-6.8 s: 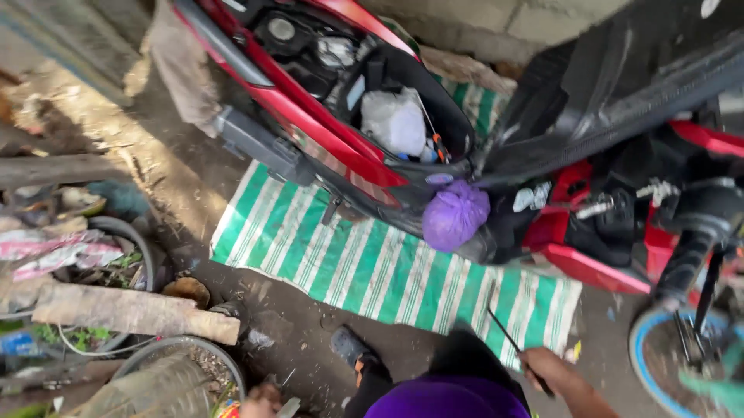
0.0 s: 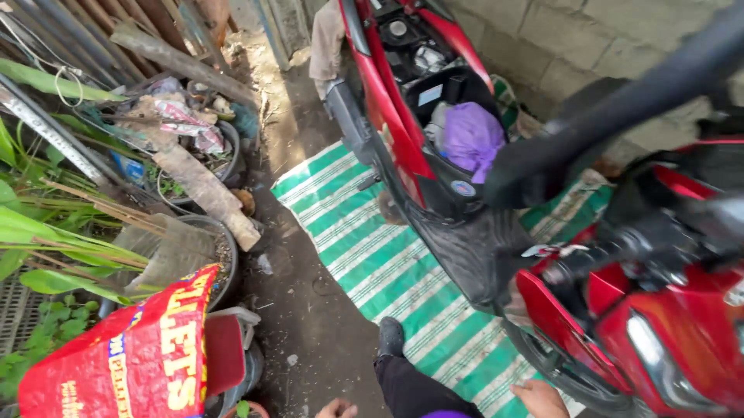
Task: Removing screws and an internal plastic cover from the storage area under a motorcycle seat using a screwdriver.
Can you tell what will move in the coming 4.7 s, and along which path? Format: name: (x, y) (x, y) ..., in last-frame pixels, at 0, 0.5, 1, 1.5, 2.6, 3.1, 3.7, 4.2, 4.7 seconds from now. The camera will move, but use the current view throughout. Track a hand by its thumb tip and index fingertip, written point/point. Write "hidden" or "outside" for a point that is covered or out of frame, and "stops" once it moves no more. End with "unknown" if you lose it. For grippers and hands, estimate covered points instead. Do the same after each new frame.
purple cloth bag: (473, 138) (473, 138) (473, 138) (465, 128) (438, 80) (457, 101) (477, 135) stops
orange and black screwdriver: hidden hidden hidden hidden hidden (498, 97) (343, 186) (379, 149) (398, 140)
right hand: (507, 381)/(525, 383) (453, 317)/(450, 321) (439, 202)/(456, 204) (455, 132)/(463, 142) (472, 170)/(470, 175) (499, 95)/(497, 92) (343, 173)/(349, 179) (370, 146)/(381, 155) (390, 135)/(403, 146)

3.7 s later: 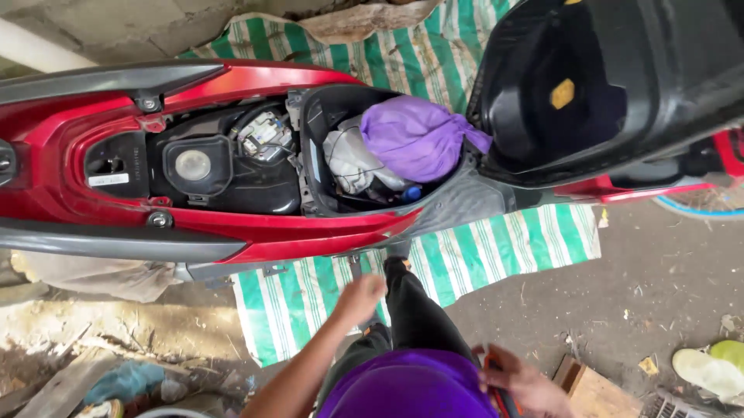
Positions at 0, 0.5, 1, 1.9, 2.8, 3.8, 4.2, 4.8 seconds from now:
orange and black screwdriver: (498, 381) (466, 315) (451, 277) (437, 276) (433, 265) (439, 262) stops
left hand: (384, 285)/(382, 280) (397, 278)/(400, 276) (408, 229)/(411, 224) (405, 226)/(410, 224) (405, 229)/(414, 226) (430, 252)/(438, 244) (427, 248)/(433, 244) (421, 243)/(427, 236)
right hand: (476, 374)/(468, 357) (475, 335)/(462, 309) (458, 294)/(449, 267) (440, 291)/(438, 270) (434, 265)/(433, 262) (434, 277)/(446, 257) (447, 280)/(443, 259) (439, 278)/(457, 249)

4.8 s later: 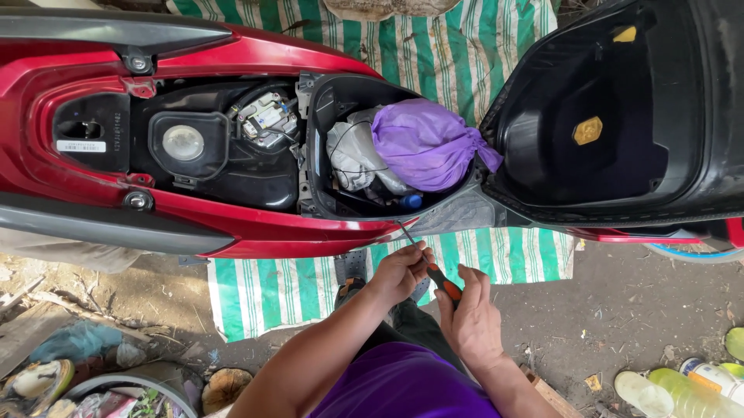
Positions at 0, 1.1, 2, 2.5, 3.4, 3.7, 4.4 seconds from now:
orange and black screwdriver: (436, 273) (438, 270) (439, 268) (432, 269) (500, 345) (517, 344) (547, 286)
left hand: (418, 251)/(425, 245) (423, 245)/(426, 250) (425, 243)/(428, 252) (414, 253)/(421, 253) (399, 226)/(403, 221) (395, 229)/(403, 222) (434, 210)/(428, 232)
right hand: (437, 296)/(460, 269) (445, 293)/(463, 268) (445, 290)/(459, 267) (440, 290)/(445, 275) (508, 362)/(511, 356) (526, 360)/(527, 353) (559, 298)/(567, 276)

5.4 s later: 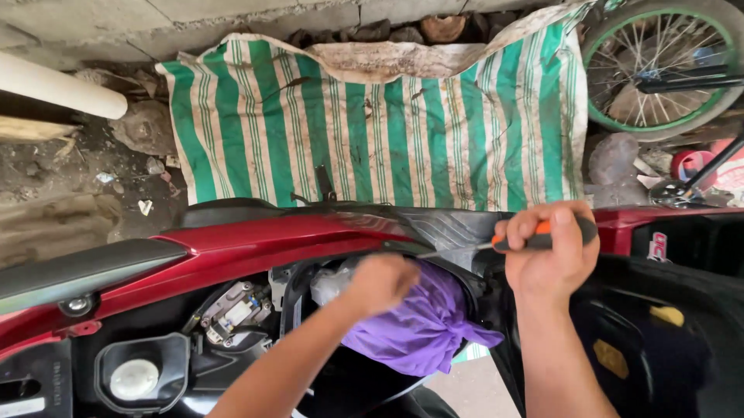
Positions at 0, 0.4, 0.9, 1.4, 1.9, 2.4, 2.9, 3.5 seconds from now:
orange and black screwdriver: (511, 242) (442, 183) (427, 180) (422, 179) (414, 191) (411, 184) (412, 181) (416, 187)
left hand: (417, 283)/(414, 279) (402, 232)/(405, 236) (403, 236)/(401, 241) (411, 228)/(402, 236) (404, 240)/(395, 241) (411, 215)/(407, 221) (414, 221)/(413, 216) (409, 225)/(411, 216)
right hand: (560, 206)/(550, 219) (455, 140)/(453, 151) (432, 140)/(431, 153) (429, 140)/(412, 158) (416, 136)/(408, 156) (412, 141)/(408, 154) (412, 155)/(409, 139) (414, 163)/(418, 147)

